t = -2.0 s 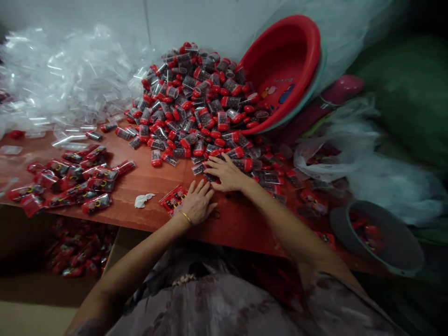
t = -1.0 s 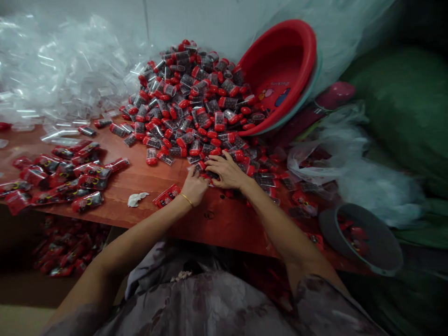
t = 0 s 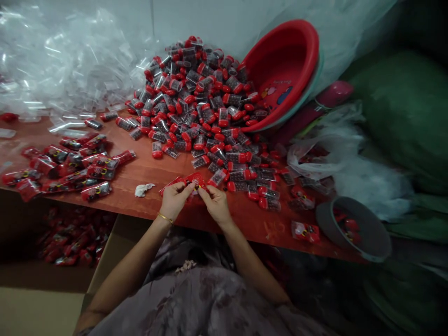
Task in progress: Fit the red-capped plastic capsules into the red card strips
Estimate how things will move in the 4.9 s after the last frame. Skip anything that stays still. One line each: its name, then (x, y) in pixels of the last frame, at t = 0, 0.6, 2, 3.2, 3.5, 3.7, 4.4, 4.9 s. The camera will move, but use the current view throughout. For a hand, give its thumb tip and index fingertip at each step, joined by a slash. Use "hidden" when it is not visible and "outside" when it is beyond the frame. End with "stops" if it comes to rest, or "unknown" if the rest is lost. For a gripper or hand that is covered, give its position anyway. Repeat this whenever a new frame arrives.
red printed card sleeve: (194, 183) (193, 186) (202, 193) (195, 187) (195, 189) (187, 188) hidden hidden
red-capped plastic capsule: (218, 177) (218, 177) (219, 204) (204, 195) (200, 195) (190, 192) hidden hidden
left hand: (197, 183)/(194, 192) (194, 184)/(194, 188) (202, 187)/(200, 191) (202, 190)/(204, 198) (204, 194)/(205, 199) (197, 191)/(198, 193) (106, 170)/(116, 168) (184, 187)/(184, 185)
right hand: (199, 189)/(195, 192) (198, 189)/(198, 200) (215, 208)/(218, 216) (199, 199)/(198, 206) (201, 203)/(204, 209) (190, 198)/(199, 206) (220, 200)/(220, 202) (221, 200)/(220, 203)

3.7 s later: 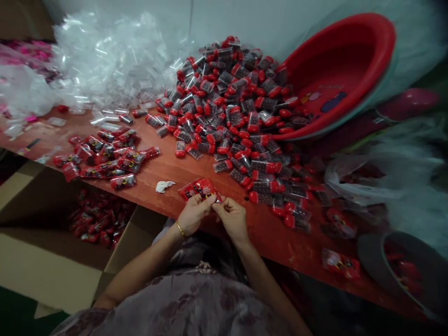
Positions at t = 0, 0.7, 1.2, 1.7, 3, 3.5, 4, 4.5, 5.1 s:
red printed card sleeve: hidden (197, 192) (202, 190) (204, 189) (207, 184) (211, 179) (222, 194) (229, 196) (219, 191)
red-capped plastic capsule: (260, 197) (260, 197) (260, 197) (260, 197) (260, 197) (260, 197) (260, 197) (260, 197) (251, 205)
left hand: (221, 196)/(220, 198) (134, 163)/(143, 161) (204, 189)/(203, 186) (207, 190)/(203, 184) (212, 187)/(207, 179) (215, 185)/(215, 178) (232, 201)/(227, 200) (234, 194)/(220, 196) (222, 189)/(214, 192)
right hand: (211, 201)/(219, 212) (241, 208)/(240, 210) (241, 208)/(240, 211) (242, 207)/(240, 209) (242, 208)/(240, 210) (244, 203)/(239, 202) (231, 197)/(224, 202) (249, 196)/(256, 189) (260, 211)/(252, 199)

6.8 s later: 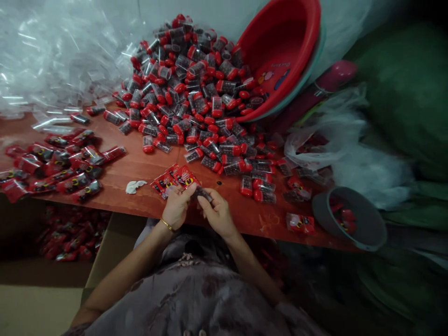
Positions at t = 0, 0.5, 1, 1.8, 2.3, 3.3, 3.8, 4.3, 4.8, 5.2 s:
red printed card sleeve: (188, 182) (182, 182) (115, 182) stops
red-capped plastic capsule: (200, 193) (186, 188) (115, 182) stops
red printed card sleeve: hidden hidden (174, 179) (181, 175) (187, 182) (192, 187) (198, 192) (198, 187) (190, 185) (186, 185)
red-capped plastic capsule: (246, 185) (246, 185) (229, 183) (223, 185) (226, 188) (220, 192) (219, 208) (216, 200) (200, 192) (192, 190)
left hand: (198, 184)/(197, 188) (186, 187)/(187, 190) (168, 171)/(165, 168) (182, 176)/(182, 168) (194, 188)/(190, 188) (193, 177)/(191, 186) (200, 187)/(198, 191) (207, 193)/(201, 189) (202, 188)/(199, 190) (196, 185)/(197, 191)
right hand: (200, 198)/(198, 194) (185, 192)/(194, 198) (222, 195)/(231, 183) (211, 193)/(211, 186) (196, 182)/(190, 190) (229, 190)/(219, 184) (218, 211)/(216, 214) (214, 202)/(212, 207) (201, 197)/(201, 204) (196, 196)/(198, 199)

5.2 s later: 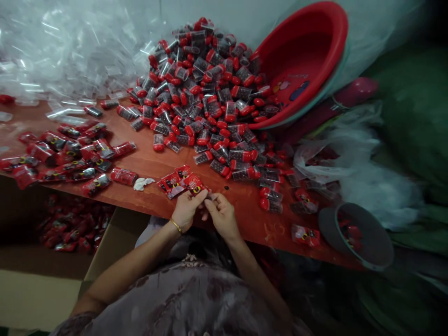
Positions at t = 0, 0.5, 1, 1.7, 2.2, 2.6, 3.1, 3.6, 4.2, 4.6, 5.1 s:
red printed card sleeve: hidden (185, 177) (189, 177) (193, 177) (201, 176) (211, 180) (203, 187) (202, 185) (209, 190) (209, 188) (214, 195)
red-capped plastic capsule: (271, 204) (270, 202) (231, 185) (236, 187) (236, 187) (236, 187) (239, 188) (235, 197) (224, 210) (227, 212) (231, 198)
right hand: (207, 199)/(207, 202) (257, 201)/(261, 198) (225, 191)/(231, 181) (203, 180)/(204, 175) (225, 184)/(222, 180) (218, 182)/(214, 190) (225, 187)/(220, 183) (229, 200)/(233, 193) (217, 217)/(217, 205) (219, 216)/(222, 205) (219, 197)/(224, 192)

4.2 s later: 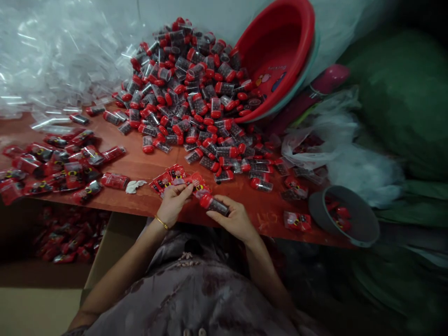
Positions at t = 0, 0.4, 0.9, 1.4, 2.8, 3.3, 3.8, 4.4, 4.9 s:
red printed card sleeve: (197, 186) (197, 185) (204, 191) (196, 192) (189, 188) (189, 190) hidden hidden hidden
red-capped plastic capsule: (215, 204) (218, 206) (221, 192) (218, 210) (203, 196) (198, 198) hidden hidden hidden
red printed card sleeve: hidden hidden hidden hidden hidden (177, 176) (177, 176) (179, 177) (189, 174)
red-capped plastic capsule: (224, 176) (224, 176) (224, 176) (224, 176) (224, 176) (224, 176) (221, 176) (207, 186) (213, 182)
left hand: (198, 187)/(196, 192) (199, 189)/(194, 196) (205, 192)/(203, 192) (195, 184)/(194, 189) (203, 190)/(202, 193) (201, 194)/(200, 198) (127, 173)/(134, 175) (179, 176)/(183, 174) (187, 179)/(184, 167)
right hand: (208, 212)/(208, 200) (210, 211)/(212, 200) (209, 192)/(214, 187) (222, 206)/(214, 209) (205, 198)/(203, 198) (200, 201)/(200, 200) (213, 181)/(218, 175) (210, 192)/(213, 181) (192, 178)/(188, 181)

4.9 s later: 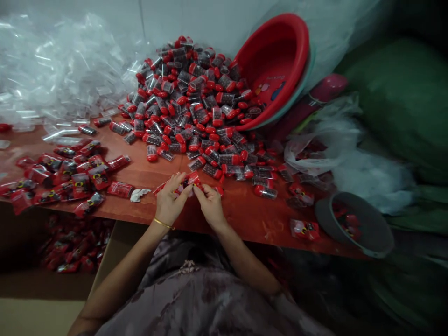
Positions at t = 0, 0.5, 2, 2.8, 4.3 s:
red printed card sleeve: (193, 183) (189, 192) (196, 197) (193, 190) (189, 191)
red-capped plastic capsule: (216, 190) (211, 194) (213, 209) (208, 197) (199, 200)
left hand: (191, 187)/(187, 175) (191, 191)/(184, 196) (199, 198)/(198, 199) (205, 198)/(203, 199) (204, 195)/(208, 196)
right hand: (196, 187)/(192, 189) (201, 195)/(204, 188) (211, 209)/(207, 207) (206, 201)/(204, 195) (202, 205)/(200, 207)

